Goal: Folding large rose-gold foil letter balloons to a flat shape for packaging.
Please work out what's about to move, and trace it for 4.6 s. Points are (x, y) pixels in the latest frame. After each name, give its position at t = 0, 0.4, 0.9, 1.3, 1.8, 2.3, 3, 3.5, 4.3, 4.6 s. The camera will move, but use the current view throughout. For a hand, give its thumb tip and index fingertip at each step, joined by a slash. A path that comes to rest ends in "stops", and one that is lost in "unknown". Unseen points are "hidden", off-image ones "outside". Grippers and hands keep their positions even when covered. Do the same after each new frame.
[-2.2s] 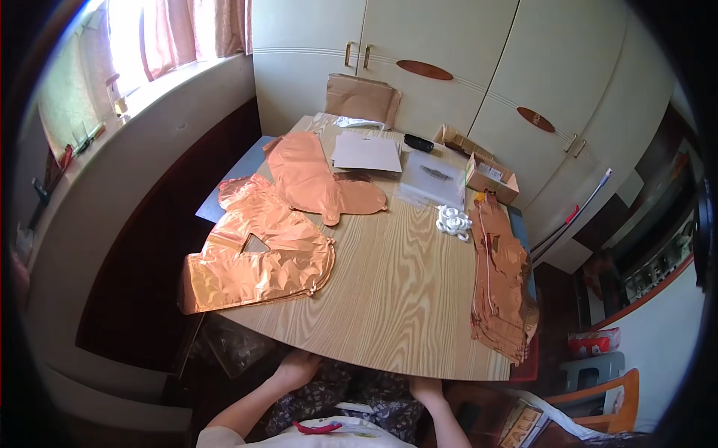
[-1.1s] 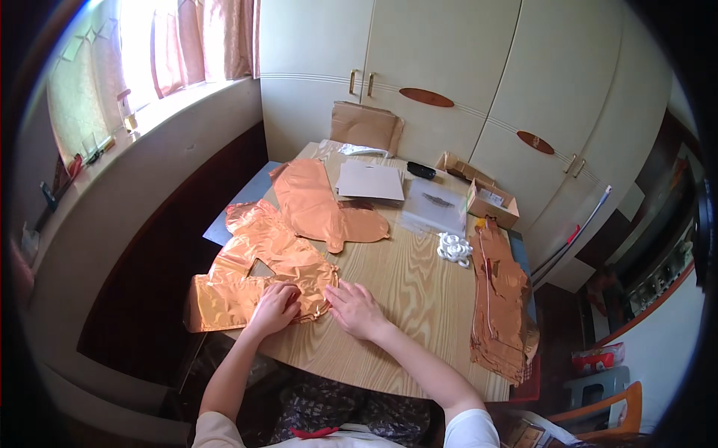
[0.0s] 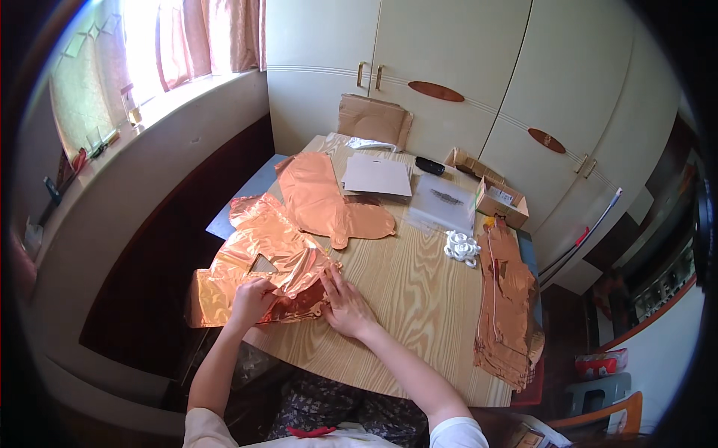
rose-gold foil letter A balloon: (285, 260) (271, 248) (160, 168) (220, 206) (367, 296) (404, 283) (441, 296) stops
left hand: (277, 294)/(273, 289) (247, 264)/(244, 267) (111, 161)/(109, 168) (247, 243)/(248, 233) (386, 360)/(387, 332) (361, 353)/(370, 321) (374, 339)/(380, 310) (423, 346)/(433, 328) (471, 349)/(481, 328) (478, 354)/(488, 332)
right hand: (322, 305)/(321, 270) (322, 306)/(319, 287) (317, 306)/(315, 289) (315, 306)/(313, 287) (412, 287)/(411, 292) (412, 309)/(425, 285) (498, 323)/(510, 305) (481, 342)/(493, 323) (496, 337)/(497, 338) (543, 302)/(542, 305)

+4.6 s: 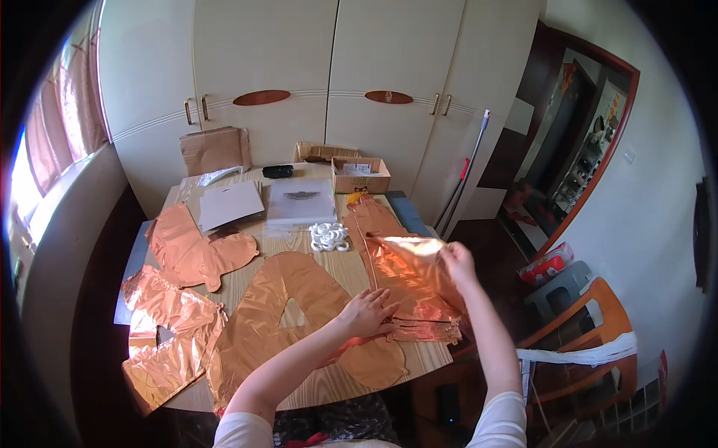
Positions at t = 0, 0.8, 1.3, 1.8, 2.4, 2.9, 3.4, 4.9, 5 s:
rose-gold foil letter balloon with red tab: (409, 263) (375, 305) (311, 322) stops
left hand: (395, 328)/(395, 303) (353, 309)/(334, 271) (280, 273)/(278, 276) (274, 276)/(263, 267) (276, 338)/(268, 309) (279, 333)/(275, 305) (278, 335)/(273, 306) (199, 277)/(199, 277) (202, 274)/(203, 273)
right hand: (441, 250)/(441, 253) (352, 362)/(345, 359) (304, 390)/(303, 385) (306, 383)/(308, 371) (353, 351)/(356, 331) (351, 346)/(354, 324) (351, 347)/(352, 325) (220, 271)/(221, 268) (218, 271)/(221, 268)

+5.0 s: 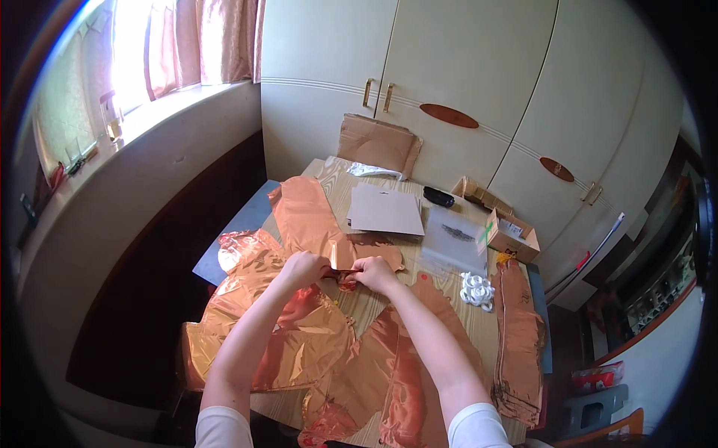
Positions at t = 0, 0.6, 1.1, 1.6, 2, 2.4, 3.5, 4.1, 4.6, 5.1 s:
rose-gold foil letter L balloon: (317, 233) (319, 232) (318, 232) (319, 231) (318, 227) (316, 228) (300, 186) (158, 89) (145, 306) (163, 375)
rose-gold foil letter L balloon: hidden hidden hidden hidden hidden hidden (315, 242) (302, 258) (299, 258) (303, 234)
left hand: (326, 270)/(326, 268) (330, 264)/(326, 261) (326, 260)/(323, 256) (327, 256)/(322, 254) (323, 253)/(319, 253) (323, 256)/(320, 253) (280, 147)/(284, 137) (103, 84)/(100, 83) (106, 317)/(108, 312) (117, 362)/(116, 354)
right hand: (348, 276)/(351, 273) (343, 270)/(350, 263) (364, 259)/(359, 257) (398, 240)/(399, 242) (328, 272)/(332, 268) (331, 260)/(329, 257) (327, 287)/(328, 271) (326, 285)/(327, 268) (308, 252)/(317, 232) (303, 209)/(313, 202)

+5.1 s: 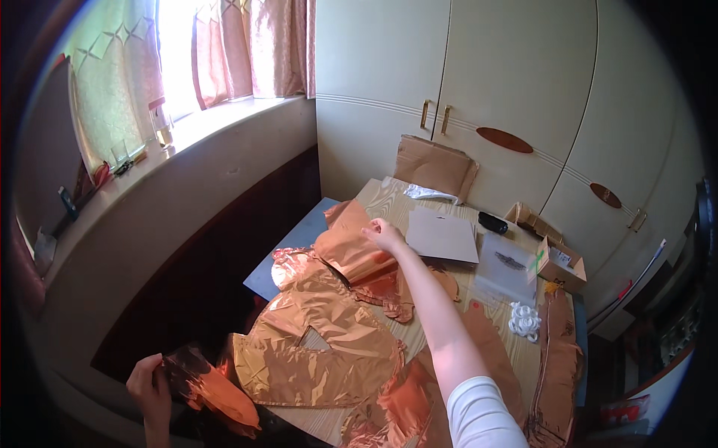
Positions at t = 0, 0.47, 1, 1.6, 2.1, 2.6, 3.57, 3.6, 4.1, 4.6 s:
rose-gold foil letter L balloon: (208, 386) (222, 383) (222, 382) (229, 410) (249, 428) (377, 366) outside outside (504, 447) (490, 438)
rose-gold foil letter L balloon: (359, 255) (353, 259) (365, 247) (373, 257) (371, 253) (393, 278) stops
left hand: (156, 366)/(158, 359) (161, 371)/(164, 366) (164, 373)/(167, 367) (168, 378)/(169, 375) (192, 382)/(194, 382) (338, 293)/(333, 288) (437, 444)/(447, 441) (435, 445)/(444, 442) outside (410, 431)/(415, 418)
right hand: (361, 231)/(370, 224) (363, 255)/(371, 236) (376, 203)/(380, 202) (381, 292)/(375, 276) (374, 295)/(374, 290) (468, 347)/(412, 287) outside outside outside (490, 407)/(496, 397)

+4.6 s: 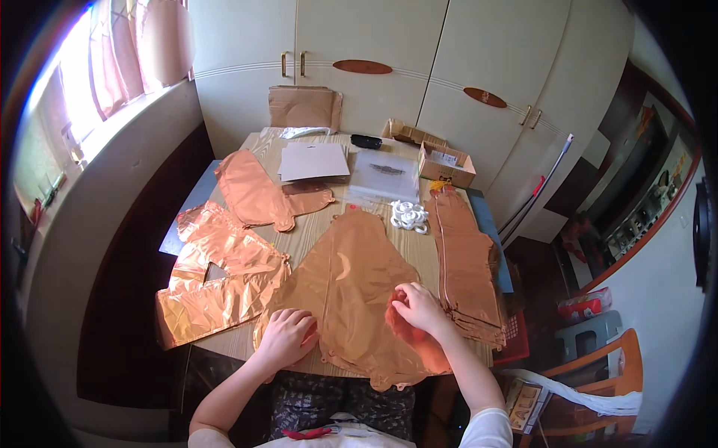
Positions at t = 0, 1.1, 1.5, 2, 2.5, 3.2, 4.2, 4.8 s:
left hand: (317, 335)/(317, 320) (318, 341)/(319, 333) (317, 342)/(323, 331) (317, 342)/(322, 331) (332, 318)/(332, 294) (345, 312)/(351, 271) stops
right hand: (396, 302)/(399, 291) (385, 322)/(382, 313) (382, 318)/(383, 306) (350, 303)/(351, 282) (350, 304)/(352, 282) (381, 276)/(394, 260) (383, 299)/(380, 282) (379, 303)/(377, 252)

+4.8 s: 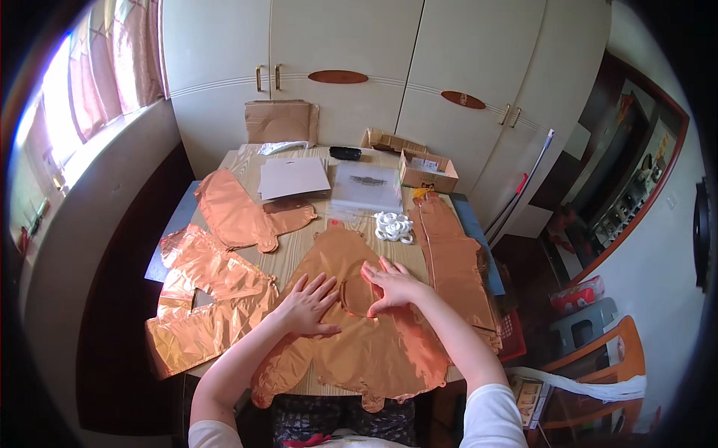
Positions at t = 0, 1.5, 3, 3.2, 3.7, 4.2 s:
left hand: (338, 330)/(335, 288) (364, 302)/(373, 276) unknown
right hand: (370, 316)/(364, 265) (369, 344)/(364, 315) (372, 392)/(376, 386) (362, 393)/(365, 389) (381, 378)/(385, 361) (371, 373)/(382, 343)

